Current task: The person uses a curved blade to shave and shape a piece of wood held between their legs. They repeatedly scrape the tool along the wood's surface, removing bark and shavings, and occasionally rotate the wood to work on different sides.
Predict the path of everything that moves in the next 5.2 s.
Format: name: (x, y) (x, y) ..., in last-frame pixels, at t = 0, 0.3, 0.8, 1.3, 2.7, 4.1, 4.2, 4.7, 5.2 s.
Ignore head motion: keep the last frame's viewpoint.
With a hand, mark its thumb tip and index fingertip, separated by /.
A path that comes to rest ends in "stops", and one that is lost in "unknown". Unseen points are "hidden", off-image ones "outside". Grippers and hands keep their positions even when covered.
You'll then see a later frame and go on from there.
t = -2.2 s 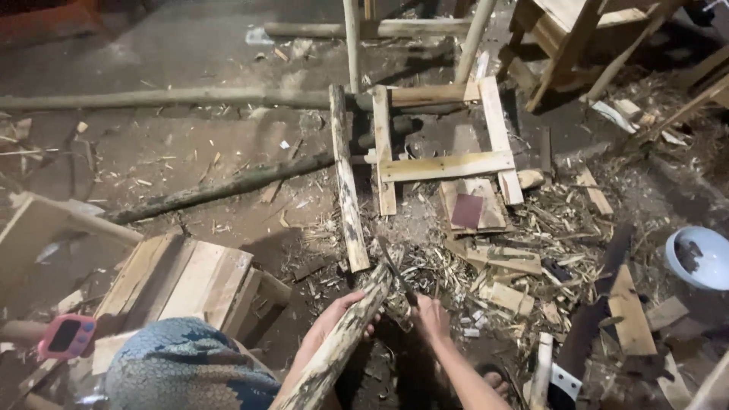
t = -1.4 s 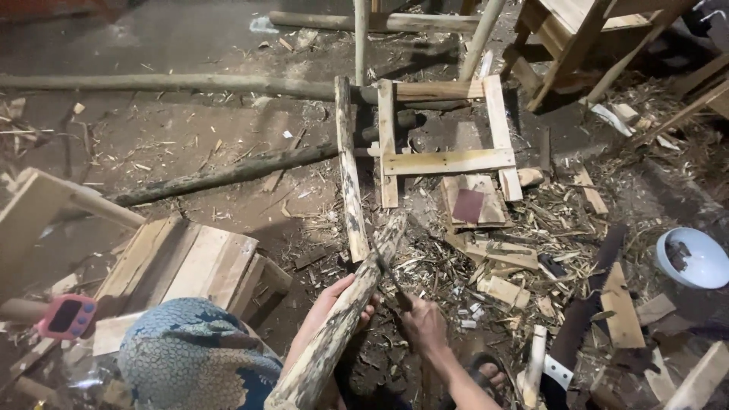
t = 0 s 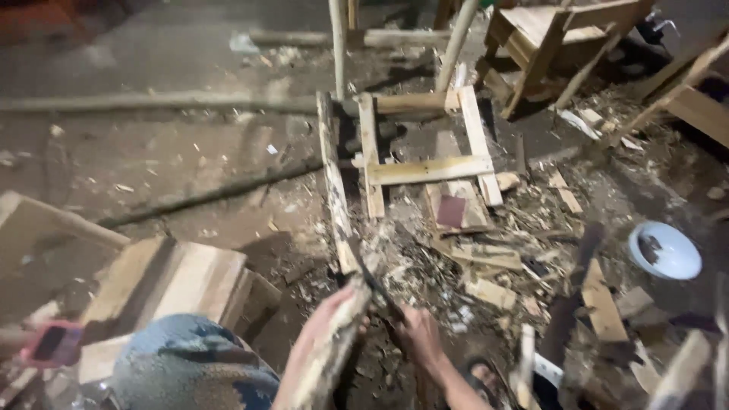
short, partly debarked log: (342, 330) (347, 336) (341, 331) (344, 331) (339, 332) (339, 336) (339, 345) (343, 335) (345, 326)
dark curved blade: (375, 284) (378, 291) (381, 282) (382, 282) (378, 275) (387, 272) (389, 274) (367, 296) (372, 287)
left hand: (354, 297)/(374, 304) (342, 318)/(362, 297) (352, 300)/(371, 305) (351, 295)/(370, 305) (348, 300)/(369, 302) (352, 312)/(357, 298) (347, 304)/(362, 301) (346, 299)/(364, 292) (352, 289)/(369, 294)
right hand: (393, 310)/(394, 323) (401, 316)/(394, 316) (399, 307)/(395, 317) (396, 302)/(397, 313) (394, 298)/(390, 296) (402, 301)/(404, 301) (403, 295)/(406, 312) (393, 339)/(384, 330) (394, 313)/(394, 326)

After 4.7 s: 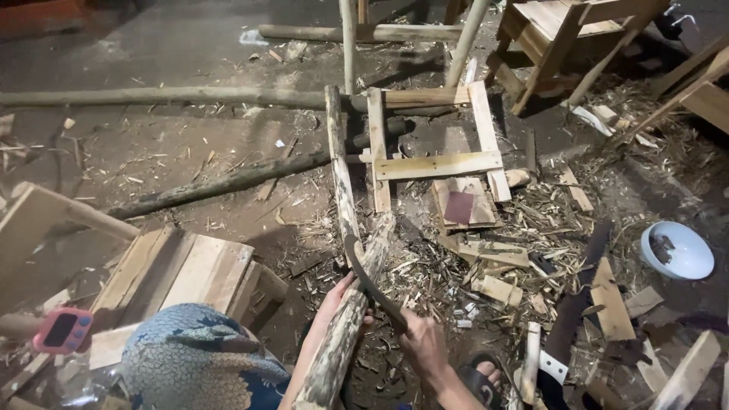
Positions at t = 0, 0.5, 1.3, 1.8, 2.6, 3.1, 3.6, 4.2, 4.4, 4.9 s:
short, partly debarked log: (344, 322) (347, 313) (355, 314) (355, 315) (356, 320) (359, 315) (350, 313) (359, 310) (353, 313) (344, 315)
dark curved blade: (369, 285) (374, 276) (389, 267) (387, 263) (382, 275) (396, 258) (372, 277) (381, 274) (384, 270) (405, 250)
left hand: (347, 287)/(366, 281) (354, 277)/(371, 283) (363, 278)/(376, 282) (356, 280)/(372, 286) (359, 284)/(372, 291) (359, 285)/(373, 291) (356, 278)/(368, 290) (359, 284)/(371, 290) (358, 284)/(370, 290) (356, 267)/(377, 278)
right hand: (394, 327)/(386, 319) (396, 302)/(396, 315) (399, 284)/(398, 297) (394, 288)/(404, 299) (396, 295)/(399, 300) (406, 286)/(410, 300) (391, 304)/(391, 308) (393, 301)/(399, 312) (396, 298)/(398, 306) (414, 282)/(414, 284)

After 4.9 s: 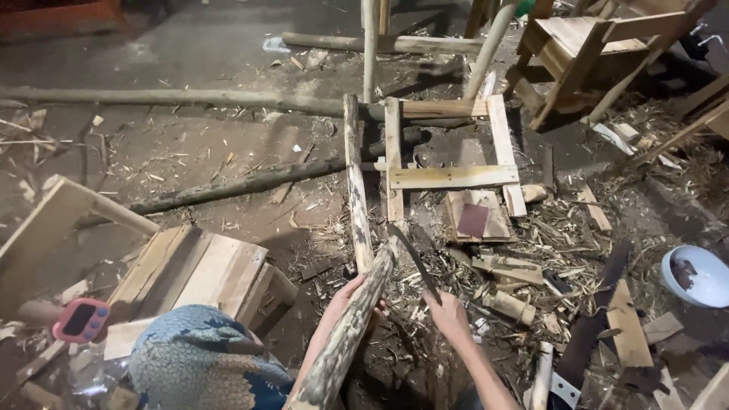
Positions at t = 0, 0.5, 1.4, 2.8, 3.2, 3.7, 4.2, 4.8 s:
short, partly debarked log: (353, 322) (384, 305) (400, 317) (357, 294) (357, 280) (356, 286) (365, 284) (365, 286)
dark curved blade: (416, 261) (435, 237) (420, 243) (423, 241) (406, 265) (360, 290) (356, 291) (371, 285)
left hand: (367, 275)/(388, 287) (390, 294)/(385, 268) (414, 309)/(393, 282) (351, 278)/(368, 278) (342, 286)/(372, 278) (340, 284)/(352, 281) (357, 314)/(359, 287) (352, 290)/(363, 290)
right hand: (424, 294)/(423, 296) (431, 281)/(434, 292) (424, 286)/(429, 284) (428, 283)/(427, 302) (414, 293)/(431, 307) (392, 330)/(388, 322) (393, 324)/(386, 321) (397, 317)/(394, 329)

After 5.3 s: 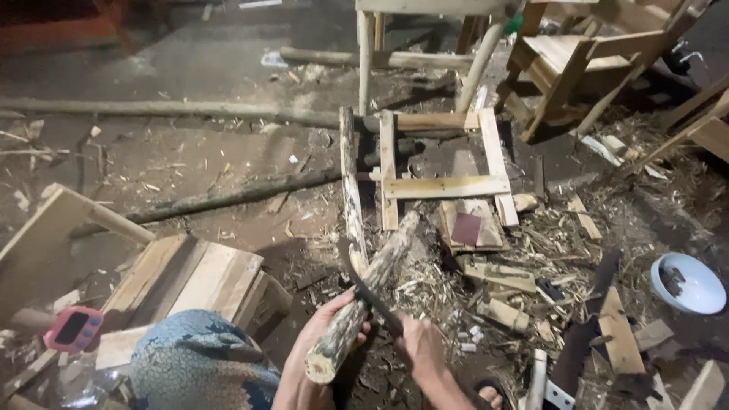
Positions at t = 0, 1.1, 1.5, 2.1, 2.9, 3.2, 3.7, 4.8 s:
short, partly debarked log: (366, 292) (366, 296) (368, 296) (367, 306) (369, 300) stops
dark curved blade: (367, 289) (385, 284) (384, 283) (390, 286) (400, 279) (399, 279) (382, 291) (391, 282)
left hand: (353, 299)/(365, 307) (356, 301)/(368, 300) (358, 300)/(373, 301) (354, 303)/(369, 301) (357, 304)/(368, 296) (354, 307)/(369, 301) (357, 295)/(374, 299) (359, 297)/(375, 295)
right hand: (393, 321)/(395, 332) (405, 312)/(407, 318) (404, 309)/(401, 313) (401, 301)/(407, 319) (422, 297)/(416, 306) (419, 300)/(417, 308) (398, 320)/(403, 327) (401, 304)/(405, 319)

